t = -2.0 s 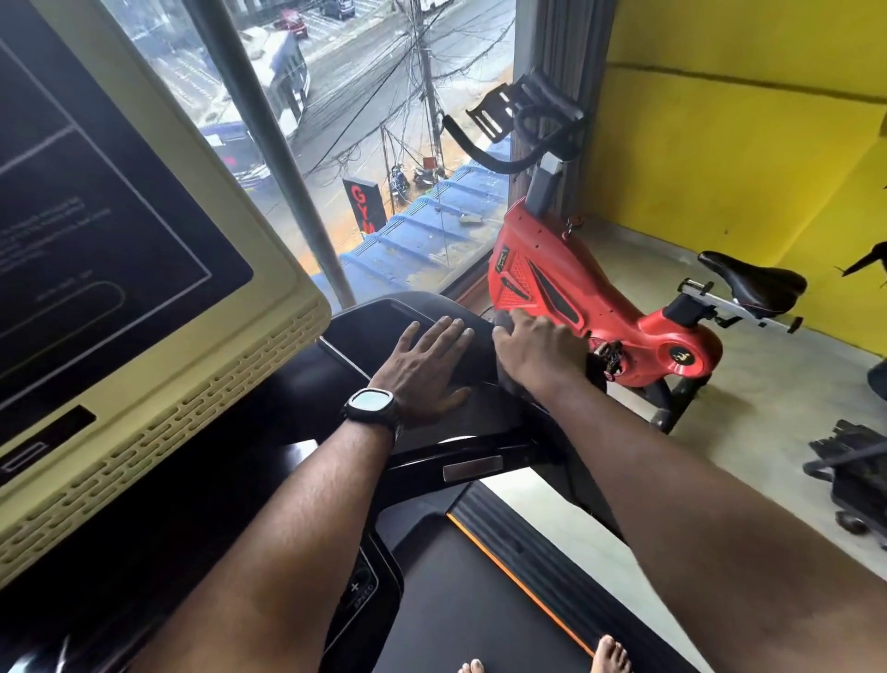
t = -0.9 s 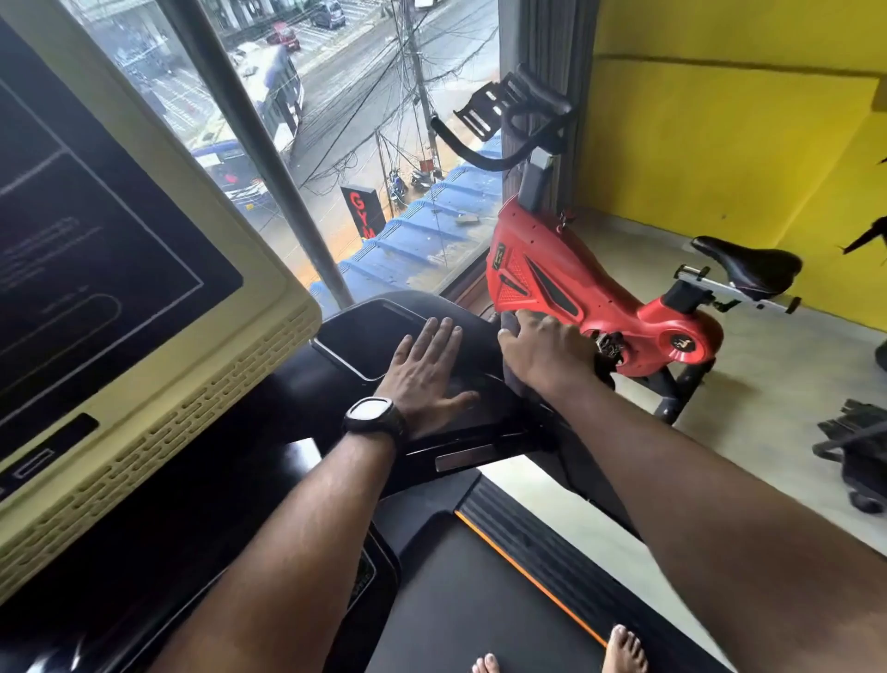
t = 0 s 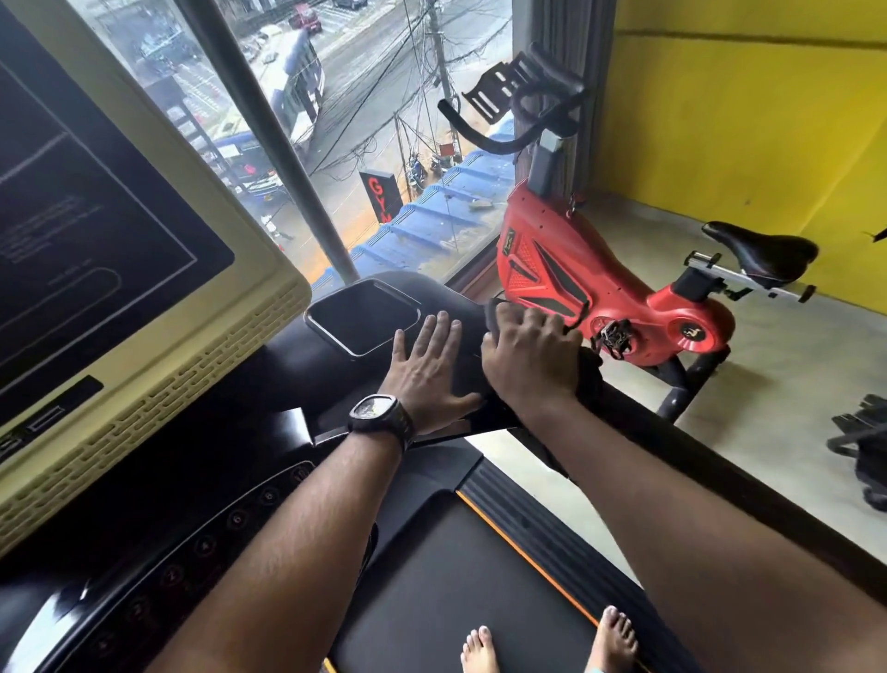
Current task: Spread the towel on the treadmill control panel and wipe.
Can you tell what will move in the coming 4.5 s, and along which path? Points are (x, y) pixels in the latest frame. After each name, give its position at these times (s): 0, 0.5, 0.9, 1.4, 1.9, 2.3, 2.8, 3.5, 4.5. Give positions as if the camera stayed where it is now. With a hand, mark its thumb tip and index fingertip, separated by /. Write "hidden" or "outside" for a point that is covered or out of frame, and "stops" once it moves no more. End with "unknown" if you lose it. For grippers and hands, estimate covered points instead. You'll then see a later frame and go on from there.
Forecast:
dark gray towel: (502, 333) (499, 352) (514, 357) (528, 363) (520, 337) (520, 343) (544, 377) (550, 378) (547, 351)
left hand: (483, 393)/(455, 316) (493, 403)/(470, 320) (491, 401)/(469, 319) (499, 406)/(473, 320) (505, 406)/(482, 326) (509, 411)/(490, 328) (504, 409)/(495, 329) (503, 412)/(500, 333) (523, 423)/(516, 336)
right hand: (491, 345)/(511, 326) (489, 342)/(499, 320) (503, 327)/(514, 314) (523, 325)/(539, 317) (517, 379)/(533, 352) (515, 379)/(525, 342) (536, 337)/(550, 323) (542, 345)/(553, 332) (543, 384)/(558, 351)

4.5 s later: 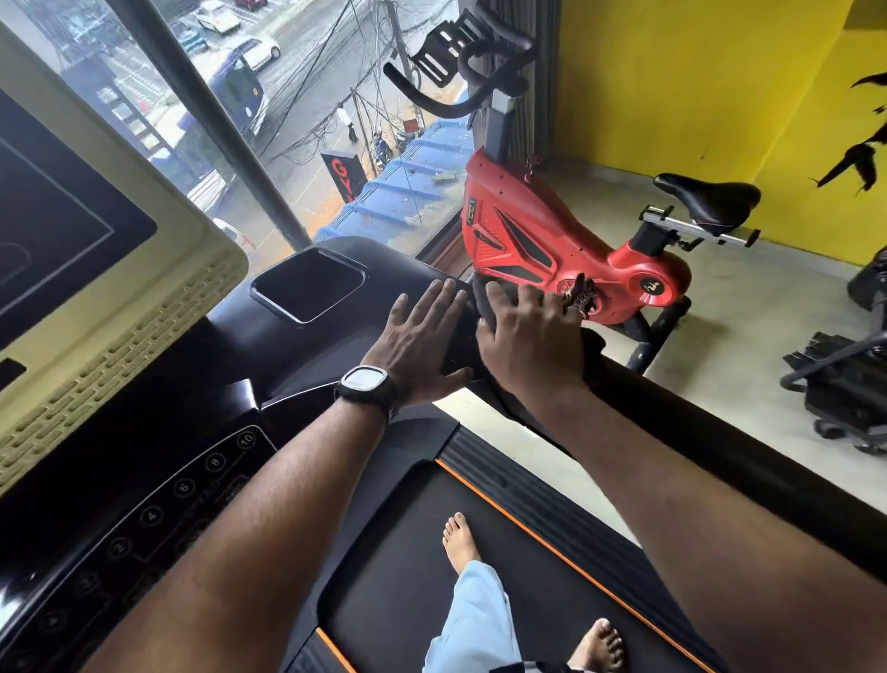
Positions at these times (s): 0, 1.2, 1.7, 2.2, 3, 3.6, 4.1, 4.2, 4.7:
dark gray towel: (488, 300) (505, 310) (517, 345) (520, 348) (530, 309) (531, 350) (552, 361) (542, 325) (549, 352)
left hand: (471, 373)/(459, 289) (474, 370)/(467, 293) (488, 381)/(468, 294) (485, 381)/(468, 295) (498, 388)/(492, 304) (509, 391)/(499, 307) (509, 393)/(501, 309) (508, 394)/(500, 309) (517, 395)/(516, 316)
right hand: (485, 331)/(500, 300) (501, 332)/(516, 301) (509, 310)/(518, 287) (514, 294)/(532, 293) (522, 323)/(543, 301) (527, 321)/(537, 308) (562, 310)/(572, 313) (537, 345)/(550, 320) (542, 328)/(554, 311)

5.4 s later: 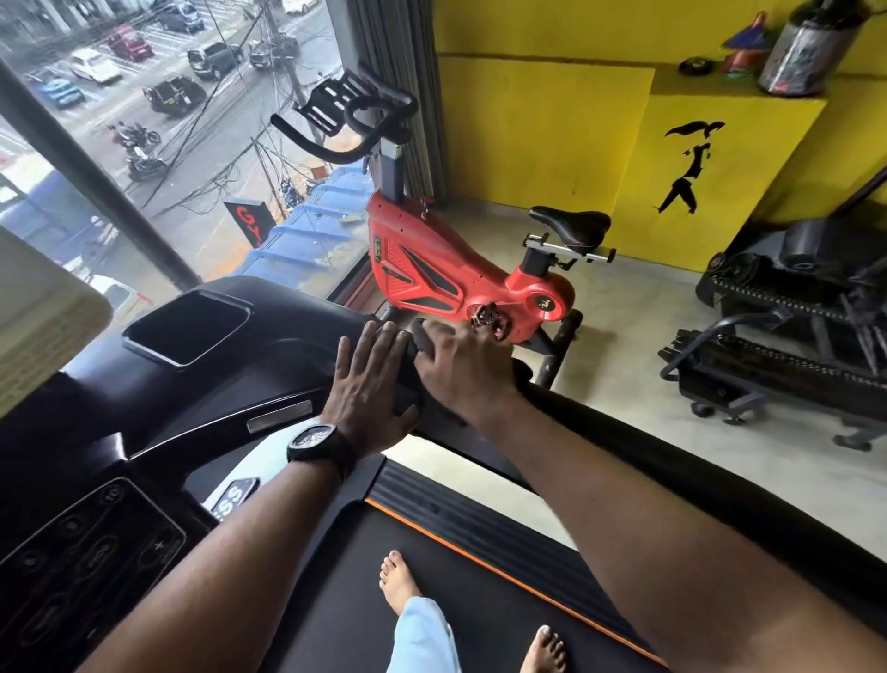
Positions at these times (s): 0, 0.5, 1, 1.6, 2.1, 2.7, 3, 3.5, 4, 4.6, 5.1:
dark gray towel: (424, 341) (446, 374) (434, 340) (454, 378) (444, 347) (475, 388) (479, 388) (476, 354) (474, 361) (492, 372) (490, 364)
left hand: (415, 410)/(397, 334) (423, 408)/(405, 336) (423, 409)/(406, 337) (425, 414)/(413, 341) (432, 393)/(416, 339) (438, 393)/(423, 344) (442, 393)/(426, 344) (447, 394)/(429, 346) (455, 400)/(436, 351) (465, 404)/(448, 356) (474, 405)/(454, 360)
right hand: (422, 357)/(435, 336) (442, 327)/(457, 329) (425, 366)/(436, 353) (452, 334)/(468, 339) (442, 373)/(452, 349) (477, 341)/(491, 344) (474, 337)/(483, 340) (470, 371)/(485, 349) (473, 387)/(481, 360) (489, 364)/(503, 349) (492, 404)/(498, 375)

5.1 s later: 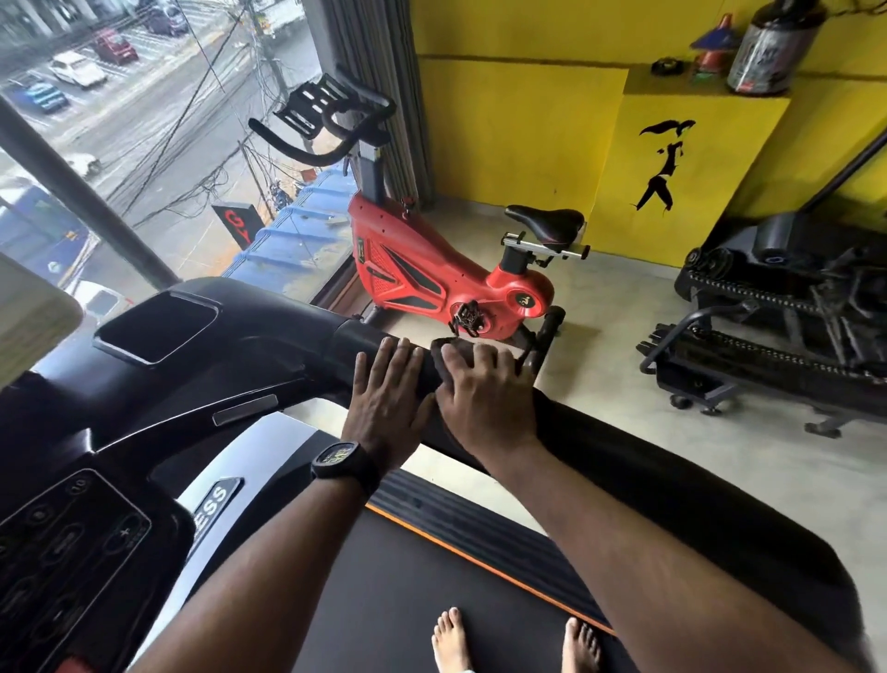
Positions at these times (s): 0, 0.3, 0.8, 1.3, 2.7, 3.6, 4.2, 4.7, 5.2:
dark gray towel: (446, 355) (472, 365) (472, 369) (485, 401) (492, 399) (491, 372) (504, 405) (500, 377) (519, 412)
left hand: (431, 394)/(415, 353) (450, 397)/(428, 354) (466, 403)/(438, 360) (468, 406)/(438, 360) (477, 408)/(445, 359) (482, 410)/(453, 361) (484, 412)/(461, 362) (499, 420)/(467, 368) (503, 421)/(472, 369)
right hand: (448, 392)/(456, 366) (471, 369)/(481, 354) (474, 394)/(478, 364) (480, 361)/(494, 354) (486, 369)/(497, 356) (495, 402)/(497, 371) (500, 377)/(504, 357) (509, 416)/(507, 382) (511, 381)/(514, 363)

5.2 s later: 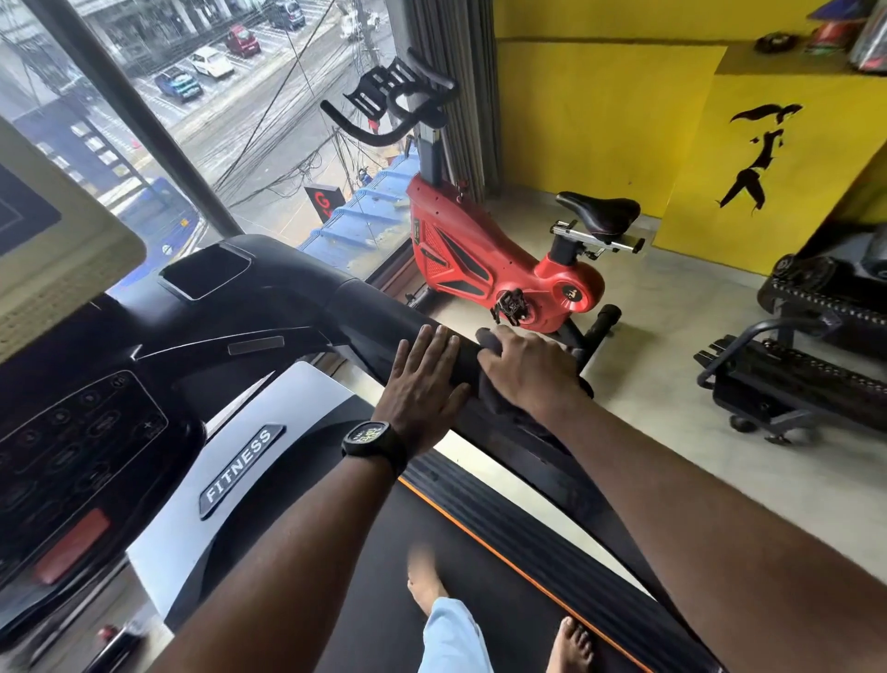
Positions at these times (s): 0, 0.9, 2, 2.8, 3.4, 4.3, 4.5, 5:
dark gray towel: (493, 380) (498, 360) (514, 365) (523, 366) (539, 409) (566, 392) (569, 420) (580, 420)
left hand: (468, 383)/(453, 333) (475, 388)/(461, 338) (486, 392)/(472, 343) (499, 402)/(484, 351) (505, 402)/(491, 351) (531, 413)/(517, 363) (540, 419)/(522, 367) (554, 429)/(534, 376)
right hand: (486, 348)/(499, 335) (495, 360)/(510, 344) (512, 362)/(528, 351) (519, 395)/(534, 369) (540, 365)/(554, 360) (564, 413)/(579, 392) (568, 392)/(584, 380) (585, 403)/(599, 386)

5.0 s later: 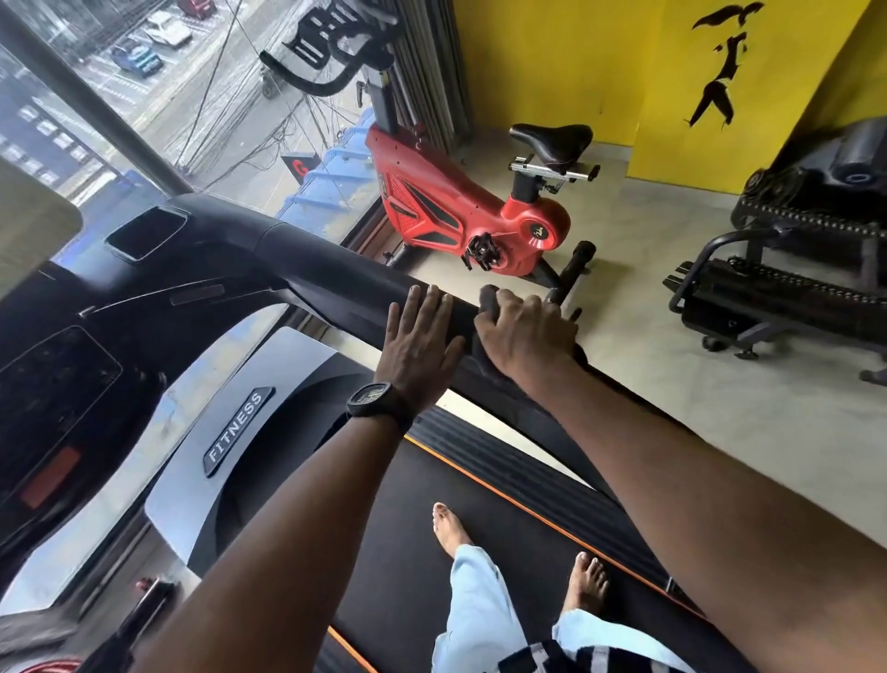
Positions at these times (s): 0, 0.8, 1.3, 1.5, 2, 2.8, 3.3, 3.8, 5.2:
dark gray towel: (488, 327) (504, 318) (508, 336) (514, 323) (521, 337) (545, 368) (551, 348) (557, 362) (584, 381)
left hand: (462, 336)/(445, 292) (470, 343)/(455, 299) (478, 345)/(462, 302) (484, 347)/(469, 304) (487, 352)/(473, 309) (498, 356)/(484, 312) (506, 362)/(492, 316) (511, 368)/(498, 322) (522, 369)/(510, 328)
right hand: (486, 309)/(507, 296) (497, 334)/(516, 313) (500, 338)/(517, 310) (501, 339)/(524, 313) (515, 341)/(529, 314) (544, 322)/(554, 319) (548, 349)/(562, 330) (556, 354)/(567, 335) (588, 334)/(593, 348)

